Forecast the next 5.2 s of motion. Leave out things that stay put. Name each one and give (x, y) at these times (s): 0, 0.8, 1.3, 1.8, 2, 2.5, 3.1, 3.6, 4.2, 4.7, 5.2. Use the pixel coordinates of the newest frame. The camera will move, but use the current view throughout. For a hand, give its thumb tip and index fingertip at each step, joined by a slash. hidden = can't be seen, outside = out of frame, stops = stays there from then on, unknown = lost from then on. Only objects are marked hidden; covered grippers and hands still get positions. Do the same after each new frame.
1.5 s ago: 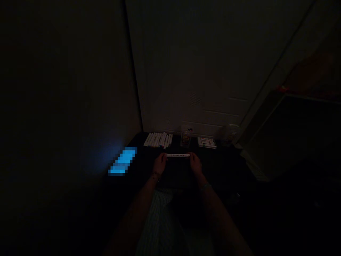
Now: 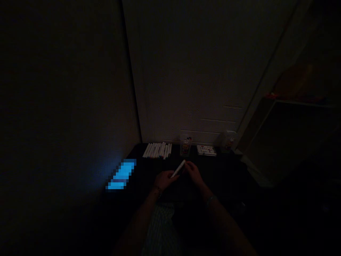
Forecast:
white marker with red tip: (178, 169) (180, 169) (180, 159) (190, 131) (188, 139) (189, 143) stops
white marker: (170, 149) (170, 149) (170, 149) (170, 149) (170, 149) (170, 149) (170, 149) (185, 155) (186, 172) (183, 168) (181, 167)
left hand: (178, 176)/(177, 175) (178, 176)/(177, 174) (176, 172)/(176, 171) (177, 172)/(176, 174) (177, 172)/(176, 175) (174, 172)/(174, 174) (173, 172)/(173, 174) (176, 171)/(175, 166) (175, 169)/(176, 170) (176, 170)/(176, 170) (174, 167)/(174, 172)
right hand: (186, 164)/(183, 164) (186, 166)/(185, 161) (183, 157)/(181, 150) (192, 125)/(192, 122) (188, 134)/(188, 132) (169, 154)/(167, 150) (170, 153)/(171, 151) (182, 162)/(183, 159) (181, 173)/(180, 170) (191, 166)/(189, 165) (191, 165)/(190, 169)

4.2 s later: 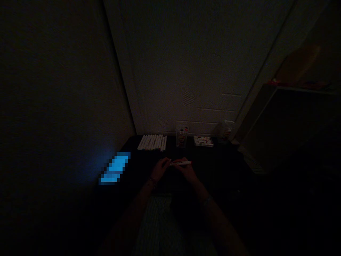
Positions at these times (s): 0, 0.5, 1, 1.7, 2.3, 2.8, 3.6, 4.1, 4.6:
white marker: (182, 164) (178, 160) (176, 159) (177, 160) (178, 158) (176, 158) (177, 159) (176, 158) (183, 155)
left hand: (171, 161)/(172, 162) (171, 162)/(172, 161) (169, 160)/(169, 164) (170, 163)/(171, 161) (157, 155)/(169, 156) (157, 155)/(167, 154) (169, 160)/(169, 154) (167, 159)/(169, 159) (173, 165)/(174, 164)
right hand: (176, 165)/(175, 162) (187, 157)/(185, 157) (186, 157)/(185, 161) (187, 158)/(184, 158) (189, 157)/(187, 159) (187, 157)/(186, 158) (188, 157)/(186, 160) (190, 156)/(185, 157) (178, 161)/(176, 159)

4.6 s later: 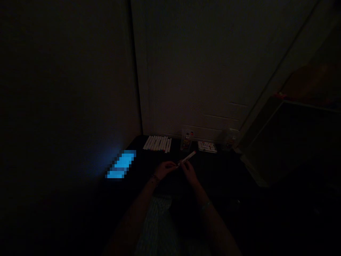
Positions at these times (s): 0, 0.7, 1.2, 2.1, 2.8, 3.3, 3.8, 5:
white marker: (187, 158) (174, 163) (179, 160) stops
left hand: (177, 167)/(177, 166) (172, 161)/(169, 154) (171, 160)/(171, 162) (170, 159)/(170, 161) (170, 160)/(171, 160) (170, 159)/(170, 163) stops
right hand: (182, 163)/(180, 162) (179, 167)/(177, 164) (189, 161)/(186, 159) (190, 161)/(186, 159) stops

